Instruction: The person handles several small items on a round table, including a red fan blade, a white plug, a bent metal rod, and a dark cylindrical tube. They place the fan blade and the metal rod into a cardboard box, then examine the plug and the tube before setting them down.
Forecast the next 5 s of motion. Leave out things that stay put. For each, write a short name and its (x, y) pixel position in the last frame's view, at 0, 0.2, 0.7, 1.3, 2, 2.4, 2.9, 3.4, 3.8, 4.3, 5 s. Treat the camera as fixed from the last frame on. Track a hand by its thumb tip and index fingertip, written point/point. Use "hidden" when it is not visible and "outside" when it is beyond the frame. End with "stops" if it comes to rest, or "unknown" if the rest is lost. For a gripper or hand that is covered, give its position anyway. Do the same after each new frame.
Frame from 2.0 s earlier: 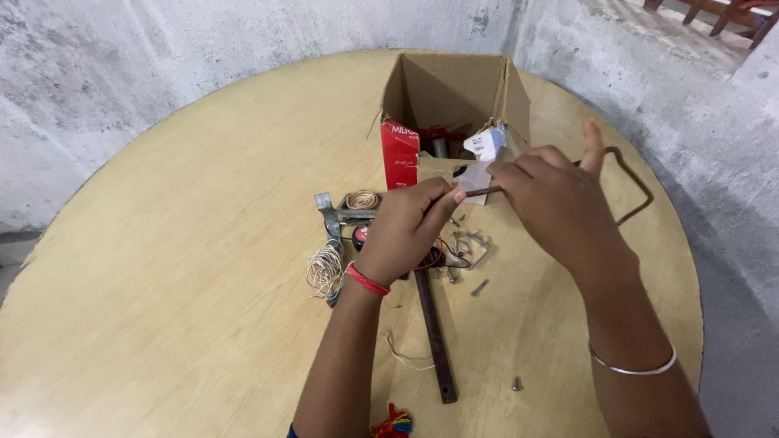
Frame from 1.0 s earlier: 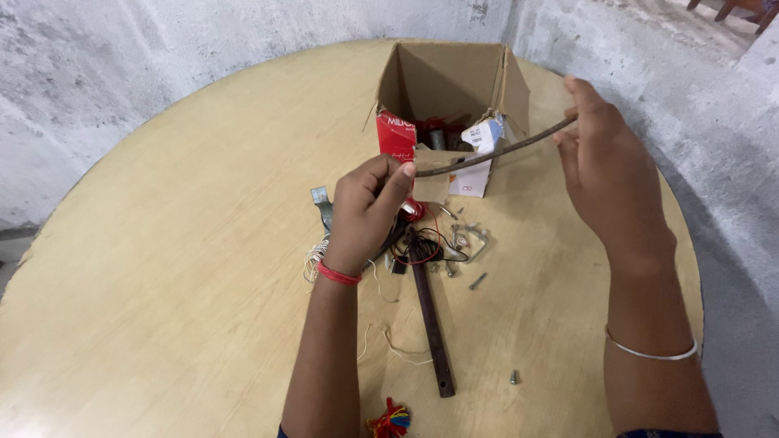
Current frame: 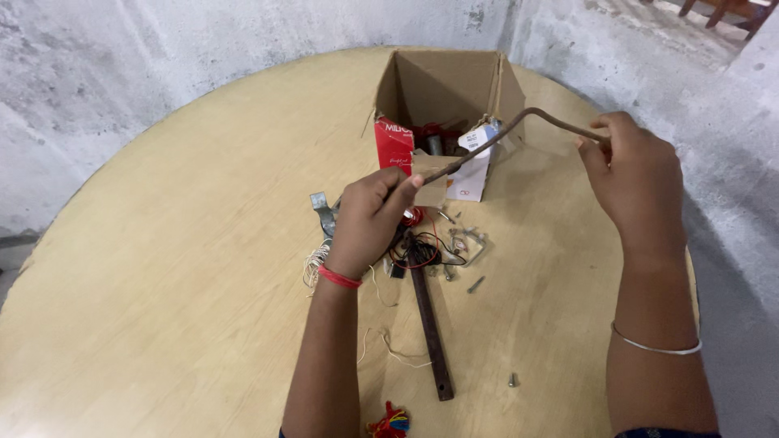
bent metal rod: (526, 113) (521, 106) (501, 93) (493, 118) (485, 119) (488, 98) (648, 9) (528, 35) (473, 50) (479, 44) (487, 42)
left hand: (418, 176)/(398, 203) (414, 174)/(404, 199) (397, 167)/(392, 197) (400, 180)/(391, 204) (379, 177)/(376, 206) (371, 164)/(382, 190) (381, 168)/(352, 137) (432, 187)/(405, 142) (427, 180)/(394, 136) (433, 194)/(397, 154) (424, 200)/(395, 163)
right hand: (579, 142)/(597, 128) (597, 133)/(604, 120) (623, 132)/(621, 98) (584, 156)/(573, 143) (566, 155)/(566, 153) (603, 136)/(596, 126) (687, 106)/(687, 97) (596, 113)/(597, 101) (544, 87)/(536, 76) (546, 64)/(538, 63) (561, 61)/(554, 49)

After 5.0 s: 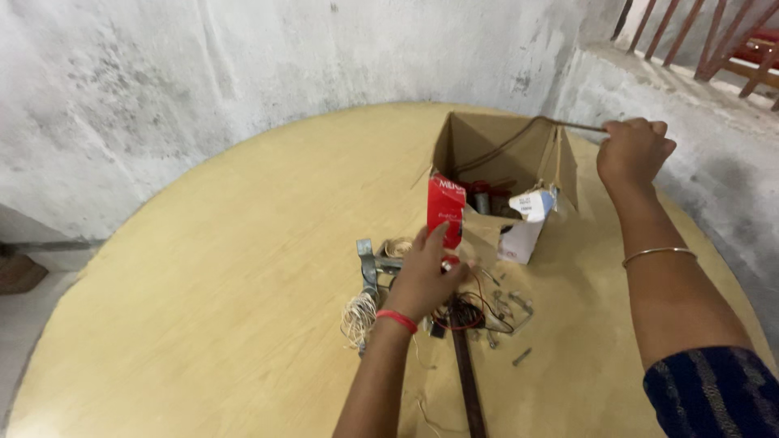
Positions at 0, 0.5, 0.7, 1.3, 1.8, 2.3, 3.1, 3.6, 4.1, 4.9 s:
bent metal rod: (538, 118) (533, 134) stops
dark cylindrical tube: (465, 371) (465, 371) (471, 399) (496, 353) (555, 328) (551, 346) (516, 343) (473, 341) (468, 346) (463, 340)
tangle of red and black wires: (461, 310) (461, 310) (457, 310) (457, 288) (470, 304) (470, 304) (464, 308) (467, 300) stops
left hand: (470, 264)/(443, 224) (443, 292)/(441, 293) (444, 315)/(440, 317) (453, 310)/(433, 319) (453, 315)/(434, 318) (454, 303)/(442, 273) (432, 279)/(434, 267) (408, 278)/(418, 270) (391, 280)/(413, 286) (392, 273)/(407, 282)
right hand: (610, 140)/(603, 128) (466, 298)/(471, 293) (452, 357)/(473, 345) (475, 324)/(482, 318) (518, 291)/(517, 286) (509, 320)/(505, 311) (478, 320)/(478, 305) (448, 328)/(441, 326) (444, 339)/(445, 337) (438, 334)/(434, 328)

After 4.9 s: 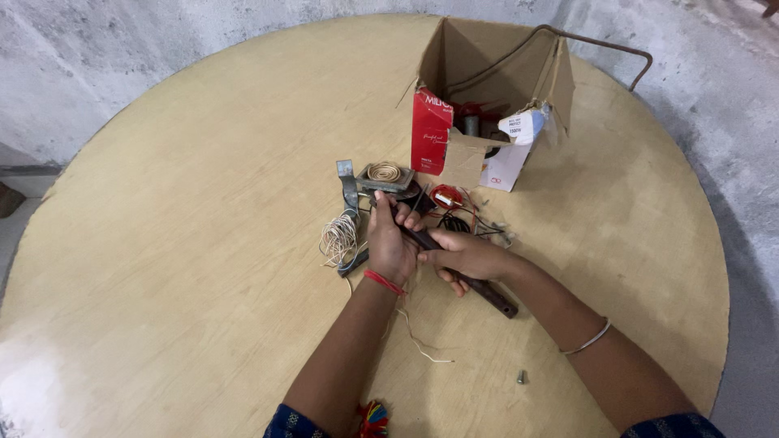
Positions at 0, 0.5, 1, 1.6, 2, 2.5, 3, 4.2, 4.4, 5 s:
dark cylindrical tube: (444, 257) (440, 259) (435, 262) (435, 261) (432, 261) (428, 258) (426, 258) (430, 257) stops
left hand: (376, 194)/(392, 204) (372, 193)/(389, 205) (371, 187)/(383, 212) (371, 191)/(378, 220) (378, 193)/(383, 219) (382, 188)/(388, 210) (377, 189)/(383, 215) (381, 195)/(385, 220) (384, 193)/(387, 221) (390, 199)/(393, 219)
right hand: (422, 256)/(419, 251) (417, 259)/(427, 261) (418, 270)/(425, 256) (420, 271)/(426, 251) (415, 265)/(423, 246) (414, 268)/(419, 245) (413, 270)/(415, 245) (422, 271)/(429, 248) (425, 275)/(429, 259) (426, 275)/(436, 263)

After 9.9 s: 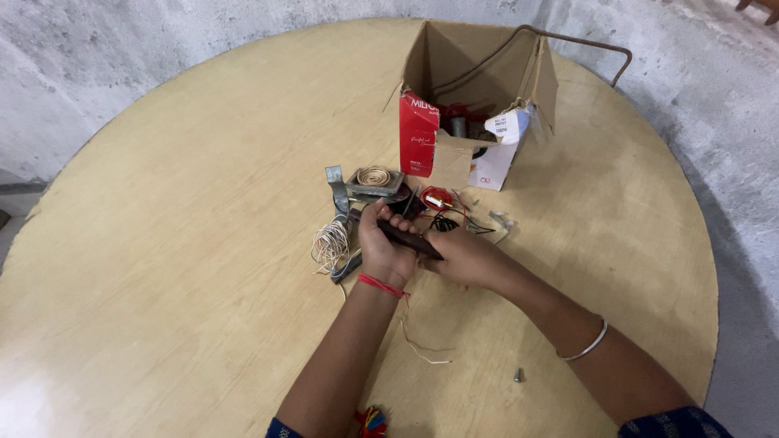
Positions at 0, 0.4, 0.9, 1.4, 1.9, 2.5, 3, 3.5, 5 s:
dark cylindrical tube: (427, 247) (425, 248) (424, 249) (426, 249) (425, 248) (425, 248) (427, 246) (426, 252) (438, 175)
left hand: (378, 198)/(382, 217) (375, 191)/(376, 217) (370, 192)/(377, 220) (372, 190)/(378, 218) (373, 197)/(380, 215) (373, 194)/(380, 214) (374, 197)/(383, 214) (376, 196)/(381, 219) (362, 172)/(346, 163)
right hand: (418, 267)/(431, 256) (417, 267)/(431, 257) (416, 267)/(432, 256) (416, 267)/(430, 254) (420, 264)/(434, 253) (420, 266)/(431, 255) (421, 262)/(436, 253) (419, 267)/(432, 256) (518, 181)/(510, 177)

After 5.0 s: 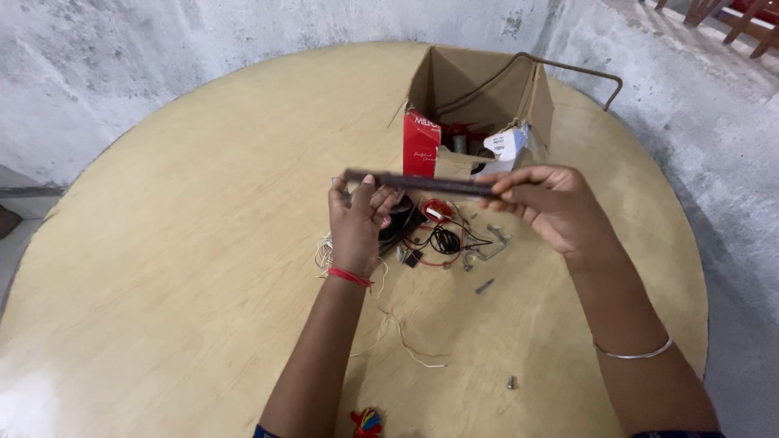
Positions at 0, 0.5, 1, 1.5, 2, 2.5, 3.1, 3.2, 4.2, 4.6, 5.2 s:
dark cylindrical tube: (436, 185) (523, 146) (511, 148) (511, 141) (498, 134) (502, 146) (502, 148) (496, 157) (501, 153) stops
tangle of red and black wires: (444, 235) (444, 235) (444, 235) (444, 235) (444, 235) (444, 235) (444, 235) (444, 235) (429, 213) (436, 212) (450, 220)
left hand: (366, 180)/(351, 172) (478, 170)/(476, 140) (486, 195)/(482, 142) (479, 194)/(480, 138) (496, 200)/(484, 140) (497, 200)/(484, 143) (491, 204)/(482, 145) (490, 217)/(480, 153) (444, 259)/(420, 214) (440, 261)/(422, 217) (438, 253)/(426, 212)
right hand: (508, 191)/(501, 187) (545, 155)/(540, 141) (543, 148)/(538, 139) (552, 139)/(547, 131) (527, 122)/(528, 117) (521, 147)/(528, 139) (518, 158)/(529, 141) (499, 178)/(510, 157) (435, 252)/(433, 229) (432, 240)/(434, 226) (431, 242)/(434, 222)

